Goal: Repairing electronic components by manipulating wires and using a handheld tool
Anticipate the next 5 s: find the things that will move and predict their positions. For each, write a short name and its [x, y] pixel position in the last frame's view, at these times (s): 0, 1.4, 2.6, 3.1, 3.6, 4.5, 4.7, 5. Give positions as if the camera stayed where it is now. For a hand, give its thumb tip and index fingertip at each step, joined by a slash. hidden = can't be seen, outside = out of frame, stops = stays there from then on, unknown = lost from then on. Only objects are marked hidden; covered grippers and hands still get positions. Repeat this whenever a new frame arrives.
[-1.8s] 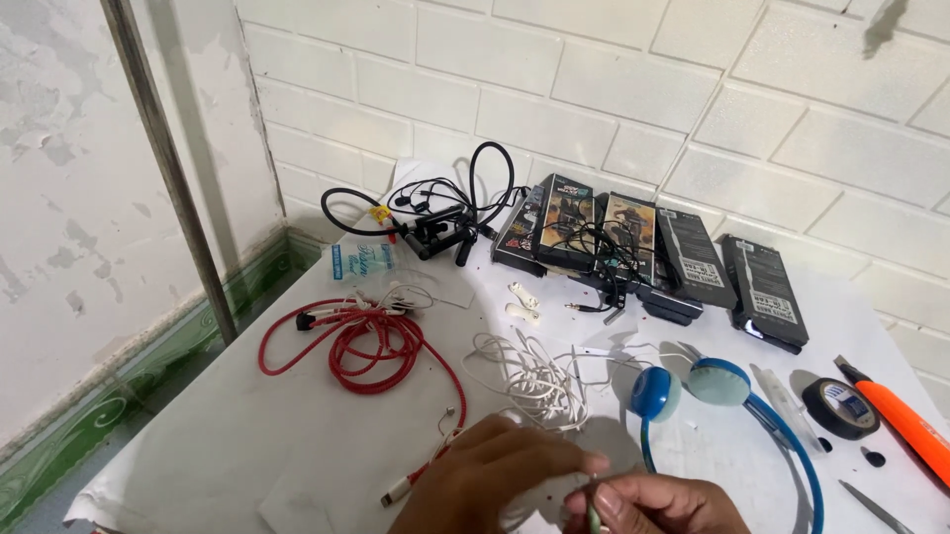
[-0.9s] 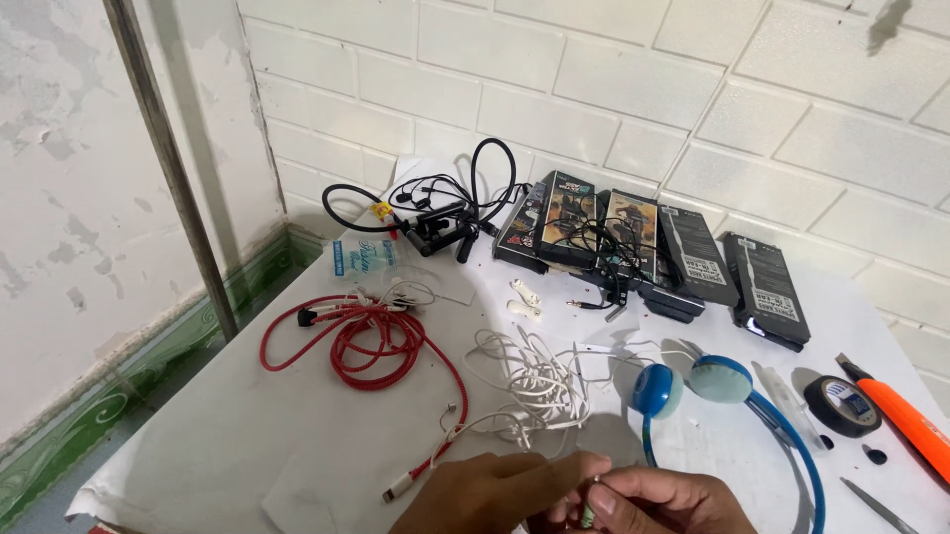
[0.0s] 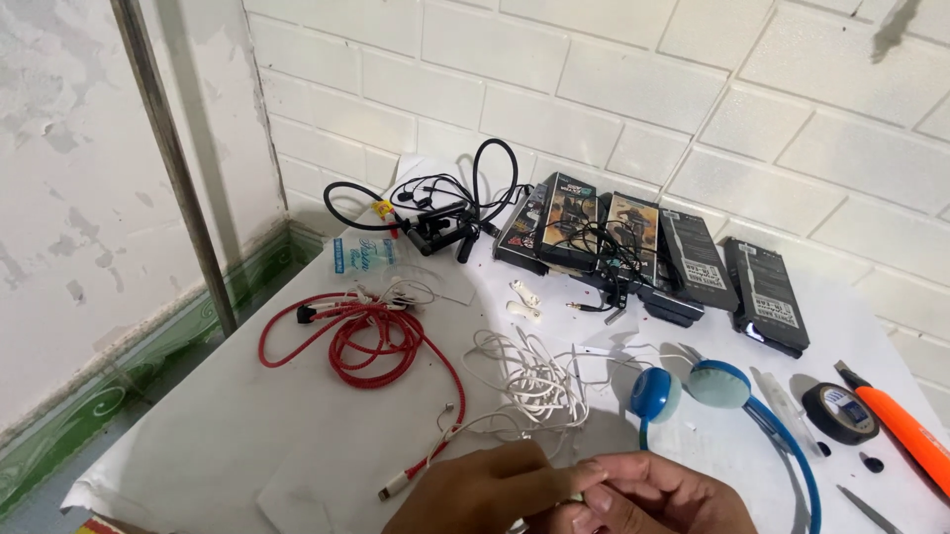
small green and black earbud: [577, 497] [571, 501] [450, 504] [445, 506] [442, 506] [567, 491] [580, 500] outside
left hand: [575, 521]/[603, 473] [570, 504]/[568, 493] [475, 437]/[489, 422] [429, 430]/[475, 411] [434, 476]/[462, 480] [521, 491]/[546, 476] [532, 515]/[563, 493] outside/[561, 528]
right hand: [585, 495]/[577, 464] [590, 487]/outside [673, 417]/[645, 437] [618, 465]/[599, 480] outside [674, 468]/[644, 473] [828, 369]/[804, 352] [840, 390]/[833, 377]

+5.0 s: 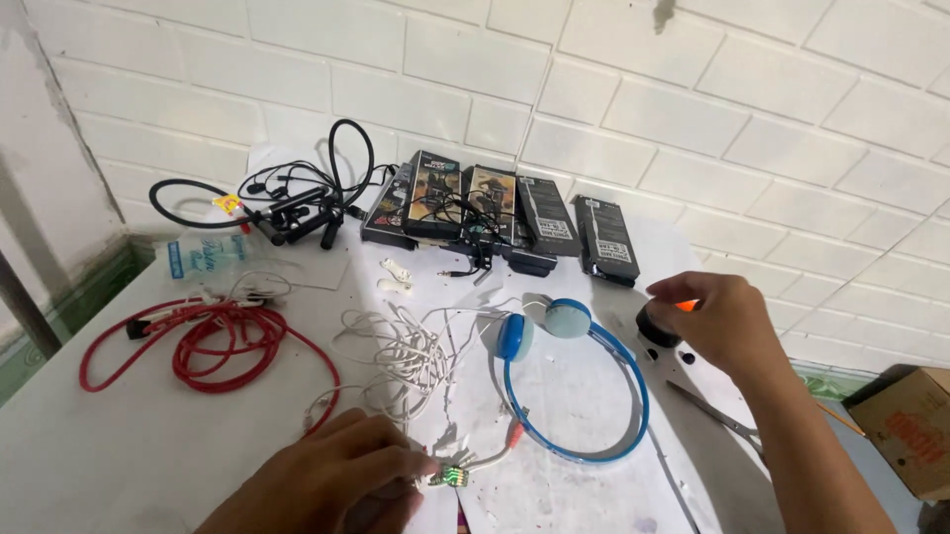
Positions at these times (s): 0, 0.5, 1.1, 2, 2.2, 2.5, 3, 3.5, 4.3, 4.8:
small green and black earbud: [453, 476] [444, 494] [447, 510] [440, 504] [438, 506] [443, 504] [434, 503] [432, 501] [425, 496] [429, 494]
light blue pen-shaped tool: hidden hidden hidden [619, 290] [512, 381] [484, 417] [497, 438] [502, 426] [492, 427] [499, 424]
left hand: [413, 492]/[435, 470] [429, 512]/[427, 497] [429, 527]/[447, 502] [426, 504]/[421, 514] [426, 510]/[424, 512] [434, 506]/[424, 505] [425, 503]/[420, 498] [425, 502]/[413, 503] [428, 509]/[431, 488] [426, 502]/[442, 493]
right hand: [655, 305]/[651, 297] [673, 297]/[679, 294] [606, 329]/[600, 322] [639, 255]/[618, 267] [536, 306]/[519, 337] [501, 367]/[483, 396] [505, 406]/[505, 422] [514, 396]/[504, 405] [503, 404]/[494, 404] [511, 398]/[502, 404]

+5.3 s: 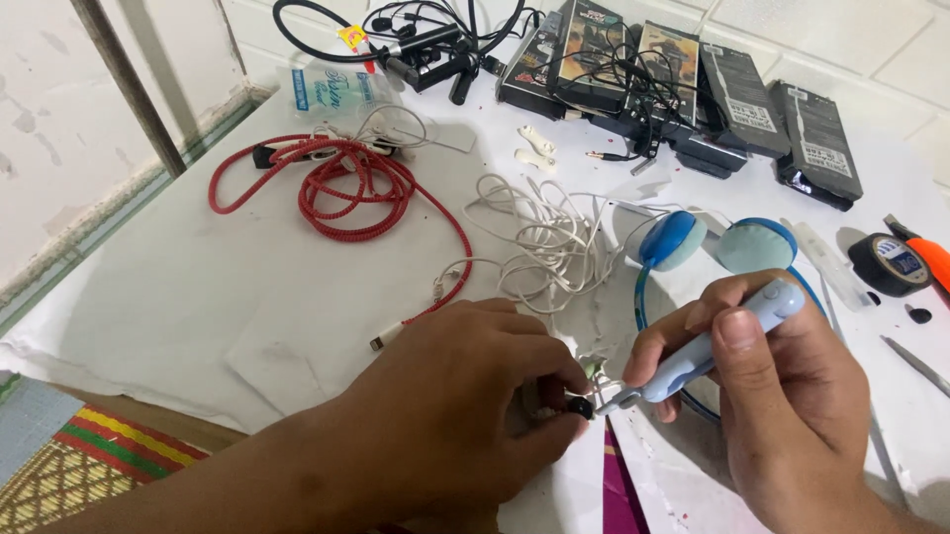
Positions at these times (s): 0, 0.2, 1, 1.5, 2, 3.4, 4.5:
left hand: [579, 426]/[585, 399] [589, 433]/[583, 400] [568, 422]/[609, 405] [578, 427]/[587, 406] [562, 421]/[598, 409] [571, 427]/[584, 405] [566, 426]/[563, 409]
right hand: [733, 319]/[708, 332] [731, 319]/[706, 338] [725, 325]/[705, 349] [719, 325]/[703, 348] [722, 330]/[702, 349] [726, 333]/[708, 338] [724, 343]/[708, 350]

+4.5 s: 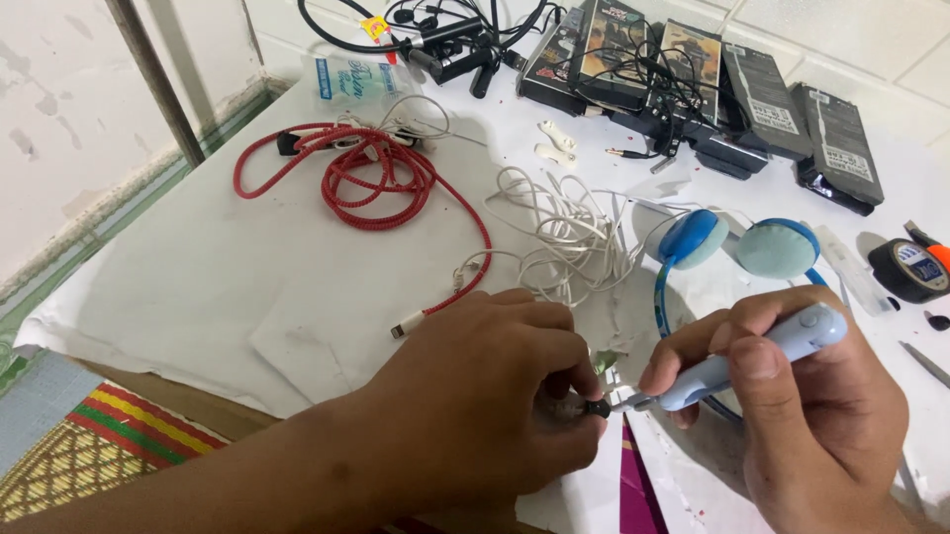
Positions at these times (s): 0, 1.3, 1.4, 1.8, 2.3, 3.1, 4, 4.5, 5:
small green and black earbud: [597, 408] [606, 434] stops
light blue pen-shaped tool: [735, 365] [734, 370] [733, 371] [732, 368] [737, 370] [734, 374] [750, 377] [740, 378] [736, 379]
left hand: [587, 421]/[583, 404] [600, 440]/[614, 431] [601, 442]/[613, 433] [602, 446]/[613, 433] [604, 448]/[614, 433] [599, 444]/[624, 408] [592, 438]/[617, 403] stops
right hand: [754, 342]/[734, 349] [760, 331]/[732, 356] [766, 334]/[734, 360] [765, 332]/[732, 349] [764, 335]/[736, 351] [766, 342]/[730, 354] [792, 351]/[755, 350] [774, 353]/[731, 356] [774, 354]/[729, 354]

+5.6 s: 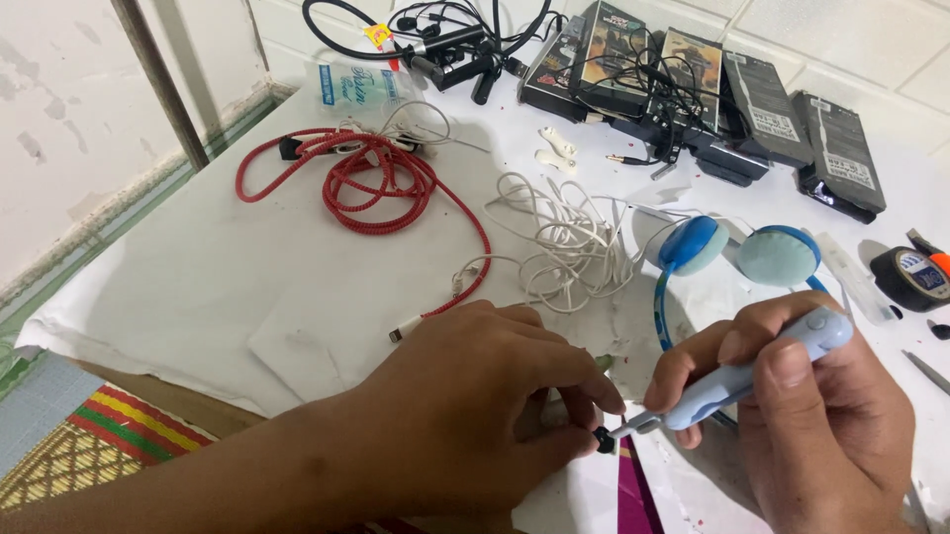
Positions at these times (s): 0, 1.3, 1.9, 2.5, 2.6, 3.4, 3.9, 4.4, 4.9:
left hand: [584, 435]/[620, 416] [596, 445]/[617, 431] [606, 446]/[606, 426] [595, 448]/[605, 424] [596, 454]/[609, 424] [600, 455]/[606, 426] [591, 449]/[603, 429] [600, 462]/[593, 426] [605, 445]/[612, 418]
right hand: [777, 347]/[743, 353] [779, 354]/[739, 354] [772, 353]/[726, 370] [764, 354]/[717, 371] stops

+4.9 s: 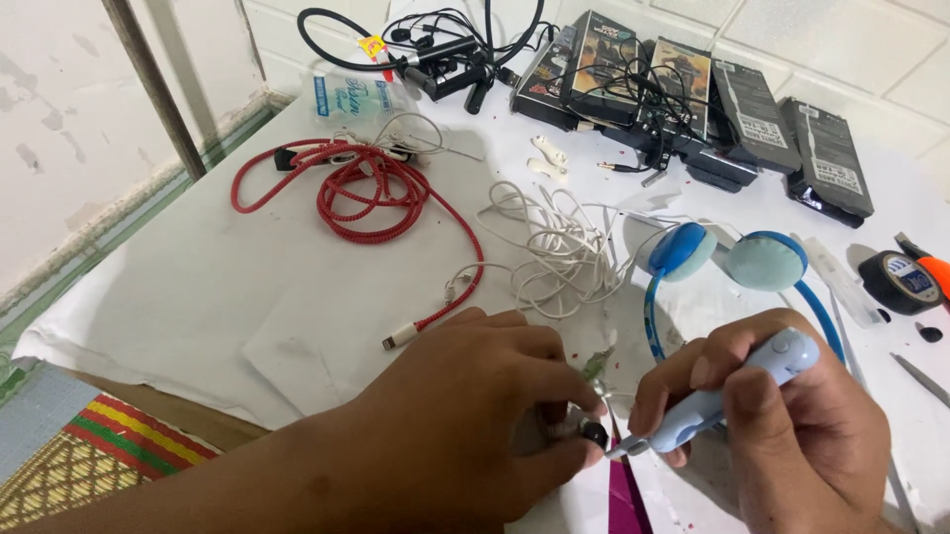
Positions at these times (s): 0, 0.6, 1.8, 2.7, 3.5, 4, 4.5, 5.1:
light blue pen-shaped tool: [717, 400] [722, 397] [717, 385] [720, 385] [730, 380] [728, 378] [730, 366] [727, 365]
left hand: [593, 451]/[601, 424] [590, 452]/[587, 430] [578, 467]/[610, 407] [580, 434]/[597, 419] [605, 450]/[600, 423] [585, 443]/[583, 411] [580, 412]/[574, 393] [576, 415]/[575, 395]
right hand: [741, 369]/[705, 381] [754, 366]/[712, 381] [752, 363]/[716, 364] [752, 356]/[716, 365] [763, 350]/[726, 379] [767, 351]/[726, 363] [736, 343]/[707, 352] [732, 339]/[703, 356]

